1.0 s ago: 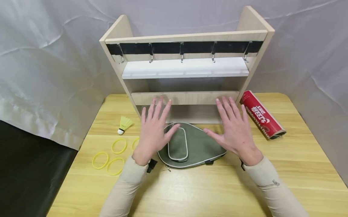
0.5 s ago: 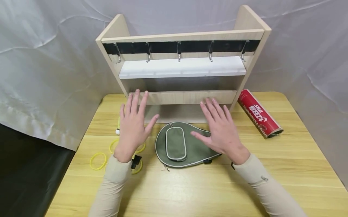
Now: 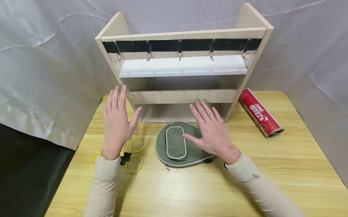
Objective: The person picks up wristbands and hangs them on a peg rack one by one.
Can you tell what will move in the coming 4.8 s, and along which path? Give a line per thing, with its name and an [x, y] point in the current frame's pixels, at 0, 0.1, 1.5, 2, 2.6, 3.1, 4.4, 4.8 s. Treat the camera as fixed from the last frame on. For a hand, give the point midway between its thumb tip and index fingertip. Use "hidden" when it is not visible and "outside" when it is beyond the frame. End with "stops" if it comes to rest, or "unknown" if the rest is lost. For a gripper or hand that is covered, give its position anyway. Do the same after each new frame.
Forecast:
yellow wristband: [138, 144] [138, 144] [138, 144] [138, 144] [140, 145] [139, 148] [126, 95] [110, 75]
left hand: [134, 97] [132, 97] [131, 135] [133, 142] [135, 142] [136, 143] [118, 96] [103, 78]
right hand: [188, 120] [188, 119] [242, 82] [241, 86] stops

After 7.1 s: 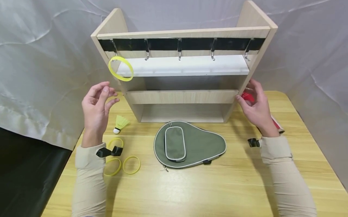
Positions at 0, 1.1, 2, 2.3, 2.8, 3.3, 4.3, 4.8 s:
yellow wristband: [115, 145] [115, 145] [115, 145] [116, 146] [116, 146] [116, 147] [129, 123] [136, 102]
left hand: [111, 85] [115, 127] [113, 144] [112, 143] [112, 142] [113, 143] [122, 123] [128, 104]

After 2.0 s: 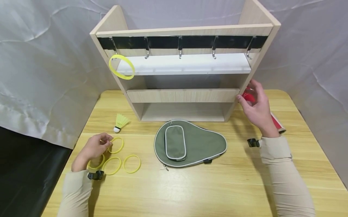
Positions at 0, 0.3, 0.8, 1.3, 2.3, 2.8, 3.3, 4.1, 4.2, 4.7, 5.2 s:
yellow wristband: [115, 145] [116, 145] [116, 145] [116, 146] [129, 123] [135, 101] [144, 78] [148, 60] [149, 62] [151, 66] [151, 68]
left hand: [113, 143] [112, 142] [112, 141] [113, 142] [122, 123] [128, 103] [137, 83] [143, 70] [144, 71] [147, 76] [150, 82]

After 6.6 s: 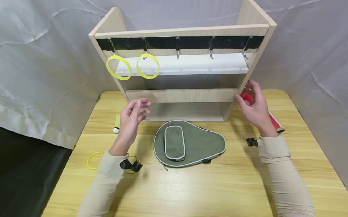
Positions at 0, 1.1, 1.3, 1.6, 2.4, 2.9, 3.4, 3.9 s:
yellow wristband: [132, 164] [132, 164] [132, 164] [132, 164] [134, 162] [138, 161] [142, 150] [155, 128]
left hand: [145, 101] [142, 142] [140, 148] [139, 156] [137, 155] [139, 155] [138, 147] [148, 128]

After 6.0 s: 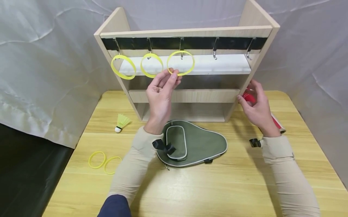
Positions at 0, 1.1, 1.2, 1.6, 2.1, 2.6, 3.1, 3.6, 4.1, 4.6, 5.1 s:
left hand: [175, 73] [181, 81] [181, 83] [175, 89] [166, 96] [153, 110] [141, 126] [130, 139] [128, 150] [121, 154] [118, 157]

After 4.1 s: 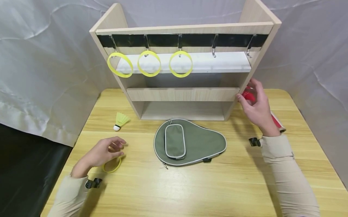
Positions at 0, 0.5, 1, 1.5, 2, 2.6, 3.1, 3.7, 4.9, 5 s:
yellow wristband: [111, 163] [111, 163] [112, 163] [117, 159] [125, 153] [152, 126] [171, 114] [202, 96] [215, 63] [214, 65]
left hand: [127, 149] [119, 153] [117, 156] [118, 152] [125, 147] [147, 126] [163, 114] [189, 99] [207, 72] [206, 74]

